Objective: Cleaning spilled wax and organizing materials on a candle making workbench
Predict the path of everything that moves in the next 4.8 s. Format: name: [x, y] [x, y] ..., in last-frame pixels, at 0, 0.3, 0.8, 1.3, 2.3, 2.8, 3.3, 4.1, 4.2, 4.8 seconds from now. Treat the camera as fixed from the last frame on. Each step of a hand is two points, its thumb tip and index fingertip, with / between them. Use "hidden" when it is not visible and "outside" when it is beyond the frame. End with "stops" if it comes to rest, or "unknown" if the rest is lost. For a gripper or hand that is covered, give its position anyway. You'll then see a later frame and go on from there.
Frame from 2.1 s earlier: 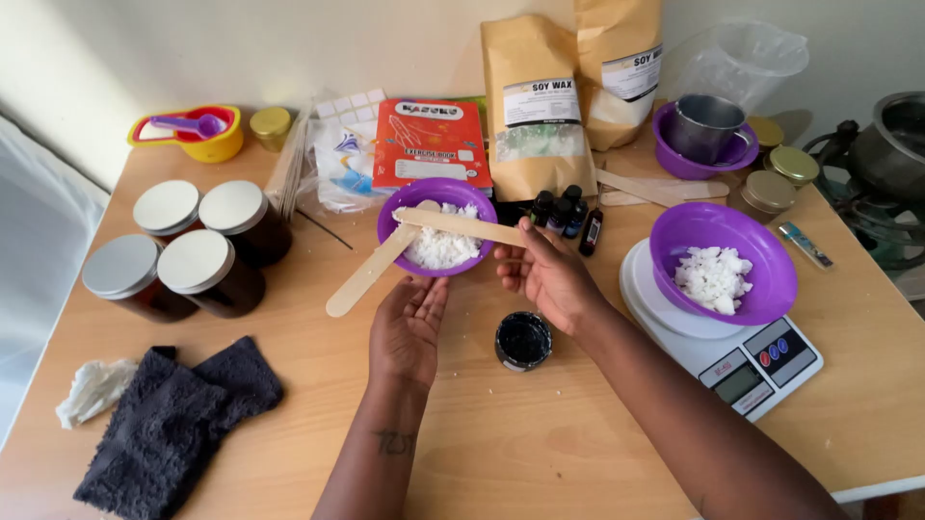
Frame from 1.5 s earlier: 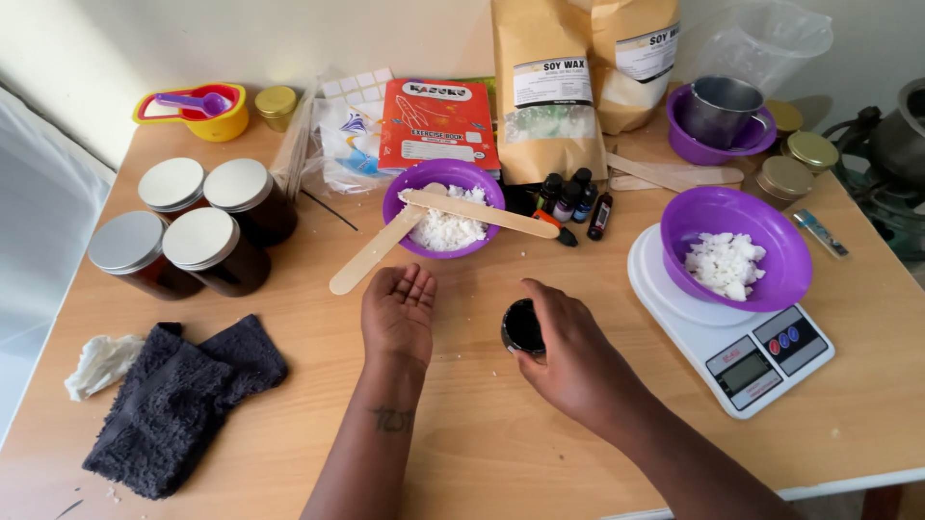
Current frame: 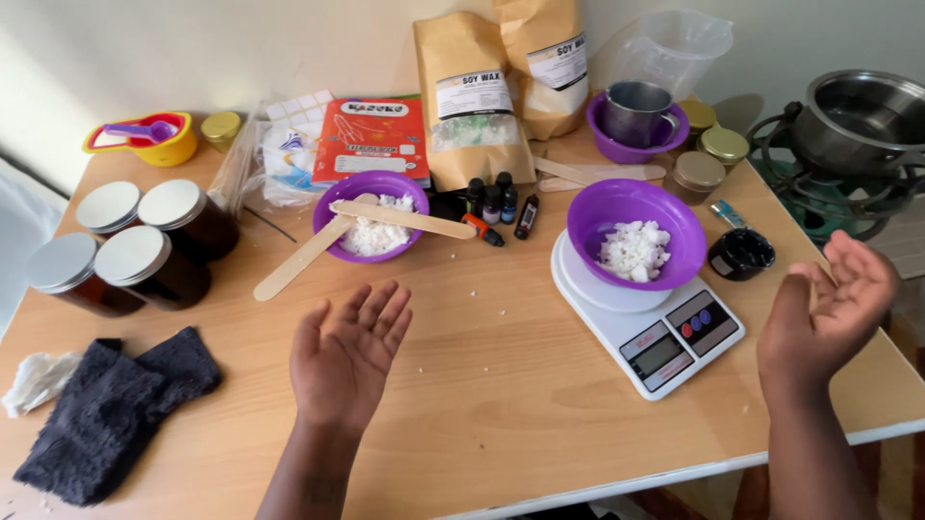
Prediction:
white digital kitchen scale: [647, 313] [647, 313] [642, 317] [655, 304] [669, 290] stops
dark grey cloth: [111, 413] [111, 413] [111, 413] [111, 413] [111, 413] [132, 385] outside [256, 439] [258, 464] [244, 427]
left hand: [326, 302]/[367, 292] [287, 275]/[369, 257] [505, 308]/[549, 318] [576, 290]/[609, 284] [142, 374]/[118, 391] [170, 379]/[123, 375] outside [258, 381]/[300, 342] [262, 381]/[299, 343] [299, 401]/[280, 374]
right hand: [807, 270]/[850, 247] [657, 319]/[655, 305] [706, 302]/[711, 279] [705, 317]/[726, 284] [619, 352]/[598, 358] [531, 370]/[515, 380] [558, 351]/[539, 372] [287, 401]/[266, 365] [288, 395]/[271, 356] [308, 401]/[283, 386]

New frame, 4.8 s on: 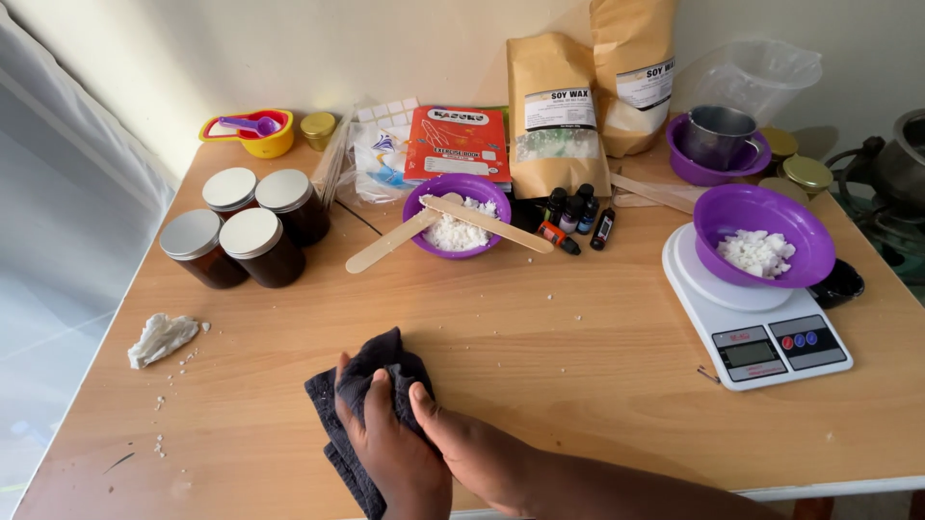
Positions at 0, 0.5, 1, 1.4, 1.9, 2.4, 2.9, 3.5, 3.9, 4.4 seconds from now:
dark grey cloth: [369, 397] [376, 413] [402, 400] [405, 392] [434, 402] [401, 402] [402, 385] [414, 398] [418, 375] [404, 385]
left hand: [397, 383]/[378, 357] [458, 420]/[437, 381] [473, 373]/[454, 343] [422, 343]/[395, 317] [513, 401]/[454, 359] [339, 358]/[319, 345] [467, 414]/[453, 395] [328, 380]/[305, 361] [505, 402]/[429, 366] [426, 375]/[386, 343]
right hand: [421, 381]/[386, 368] [421, 367]/[416, 367] [468, 327]/[436, 311] [462, 347]/[406, 343] [464, 328]/[416, 326] [427, 391]/[382, 391] [436, 371]/[424, 382] [420, 399]/[393, 409] [451, 368]/[418, 352] [437, 357]/[404, 376]

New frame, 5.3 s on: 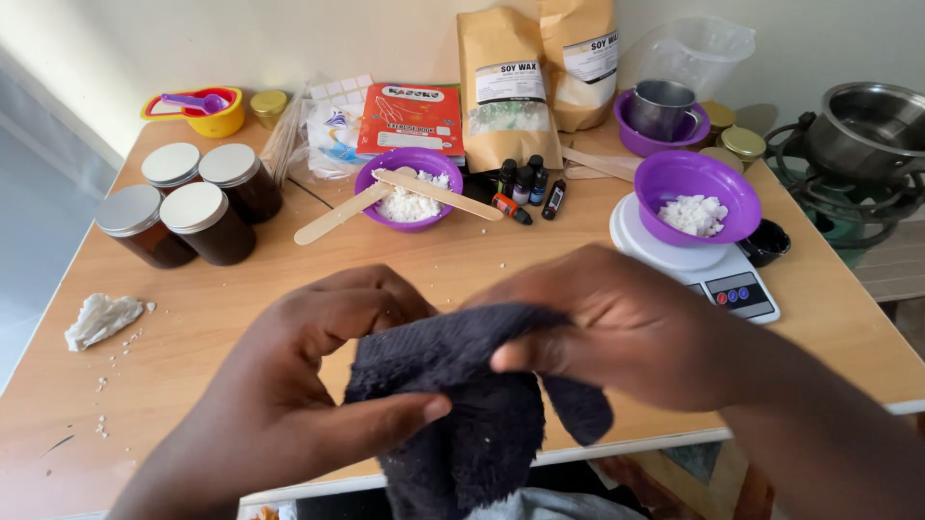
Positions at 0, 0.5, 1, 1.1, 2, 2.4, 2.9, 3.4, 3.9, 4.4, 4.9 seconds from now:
dark grey cloth: [462, 397] [541, 286] [550, 286] [554, 293] [560, 350] [572, 388] [566, 383] [560, 368] [521, 392] [645, 322] [640, 363]
left hand: [446, 404]/[431, 379] [341, 211]/[240, 226] [398, 156]/[310, 189] [424, 186]/[354, 207] [485, 411]/[473, 408] [536, 437]/[531, 353] [528, 409]/[512, 360] [576, 424]/[537, 334] [485, 350]/[487, 388] [274, 317]/[281, 337] [53, 316]/[54, 321]
right hand: [502, 359]/[453, 337] [679, 237]/[672, 189] [810, 240]/[791, 205] [756, 221]/[745, 201] [712, 367]/[686, 362] [656, 349]/[641, 332] [570, 387]/[585, 326] [622, 349]/[599, 333] [501, 436]/[519, 355] [647, 313]/[646, 270] [638, 343]/[650, 263]

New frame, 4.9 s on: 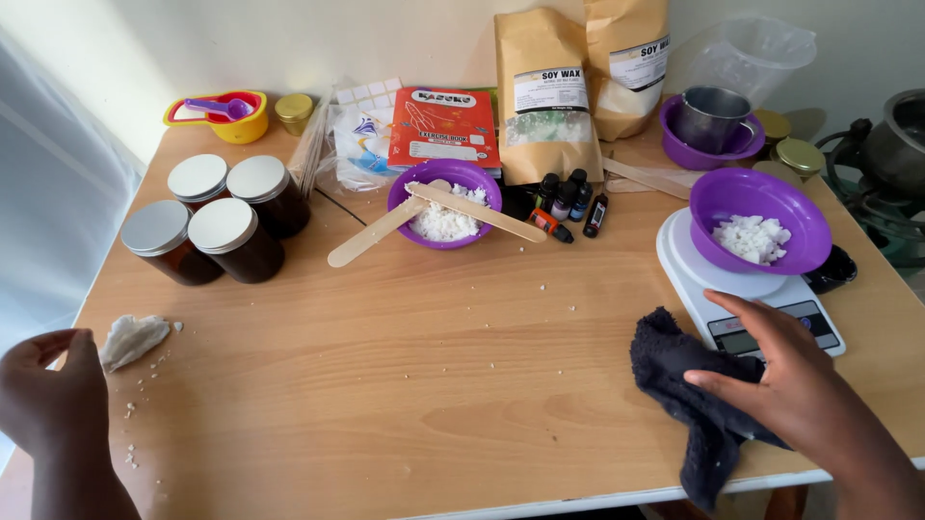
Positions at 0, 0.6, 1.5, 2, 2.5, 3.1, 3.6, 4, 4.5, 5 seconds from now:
crumpled white tissue: [133, 339] [301, 316] [499, 346] [615, 265] [523, 299] [543, 256] [468, 320] [549, 331] [480, 345] [564, 289]
left hand: [79, 334]/[80, 338] [276, 322]/[261, 321] [482, 350]/[476, 351] [366, 279]/[364, 283] [308, 272]/[312, 288] [300, 275]/[305, 290] [293, 278]/[300, 294] [291, 279]/[296, 292] [301, 278]/[302, 293] [298, 278]/[301, 293]
right hand: [696, 379]/[709, 292] [546, 412]/[526, 383] [502, 395]/[520, 321] [627, 262]/[616, 247] [536, 305]/[517, 297] [558, 264]/[545, 248] [481, 307]/[449, 319] [569, 334]/[540, 334] [496, 365]/[489, 362] [567, 291]/[561, 272]

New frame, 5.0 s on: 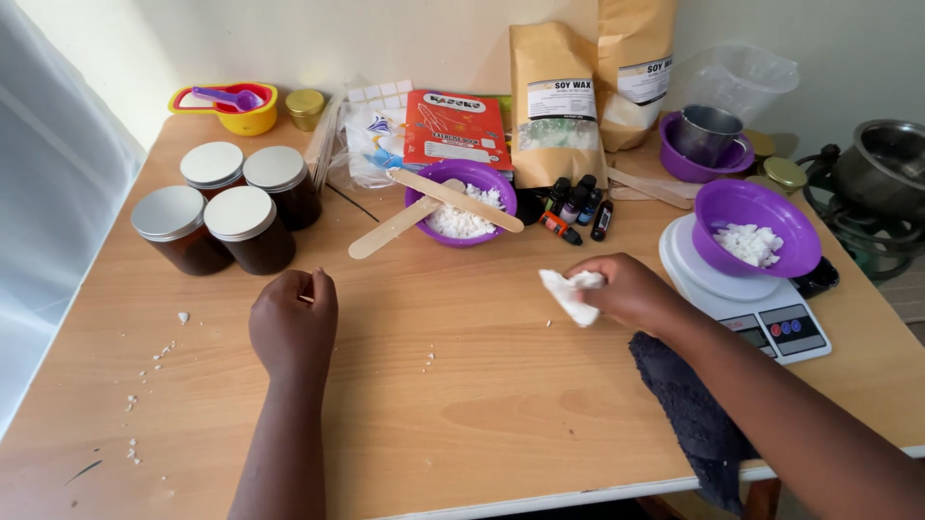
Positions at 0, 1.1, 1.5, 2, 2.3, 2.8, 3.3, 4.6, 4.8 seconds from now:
wooden stirring stick: [406, 220] [403, 221] [433, 221] [427, 211] stops
crumpled white tissue: [572, 295] [451, 280] [461, 289] [432, 269] [401, 243] [390, 208] hidden [373, 362] [313, 366]
left hand: [315, 275]/[317, 290] [347, 267]/[337, 252] [397, 266]/[389, 248] [345, 268]/[348, 259] [326, 270]/[332, 265] [333, 239]/[338, 218] [344, 233]/[360, 213] [221, 379]/[232, 355] [222, 398]/[235, 374]
right hand: [578, 295]/[571, 277] [457, 287]/[452, 266] [471, 294]/[461, 275] [448, 288]/[438, 268] [416, 271]/[407, 247] [388, 241]/[398, 206] [386, 249]/[388, 231] [404, 393]/[387, 401] [327, 368]/[317, 377]

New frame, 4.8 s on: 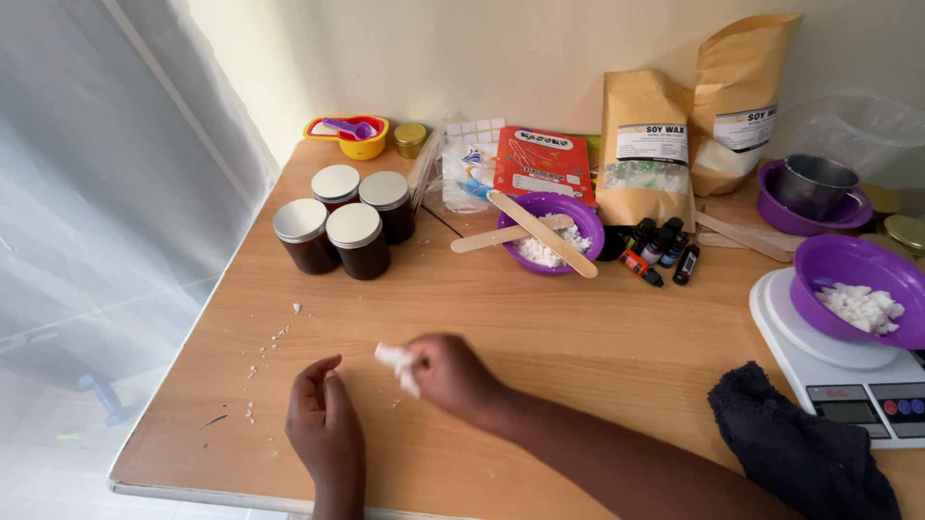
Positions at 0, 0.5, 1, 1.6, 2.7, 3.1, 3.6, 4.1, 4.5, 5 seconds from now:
crumpled white tissue: [399, 365] [434, 248] [415, 262] [402, 374] [319, 291] [264, 295] [185, 372] [249, 374] [284, 306] [265, 307]
left hand: [326, 380]/[338, 362] [332, 373]/[343, 358] [322, 367]/[333, 354] [287, 382]/[315, 364] [105, 425]/[139, 406] [93, 430]/[134, 402] [66, 452]/[123, 399] [73, 456]/[128, 402] [73, 451]/[128, 401] [75, 446]/[133, 401]
right hand: [411, 369]/[401, 376] [446, 278]/[442, 242] [437, 272]/[406, 263] [427, 401]/[400, 388] [338, 308]/[309, 293] [275, 302]/[260, 294] [209, 370]/[176, 386] [291, 349]/[247, 381] [302, 314]/[273, 308] [283, 313]/[256, 306]

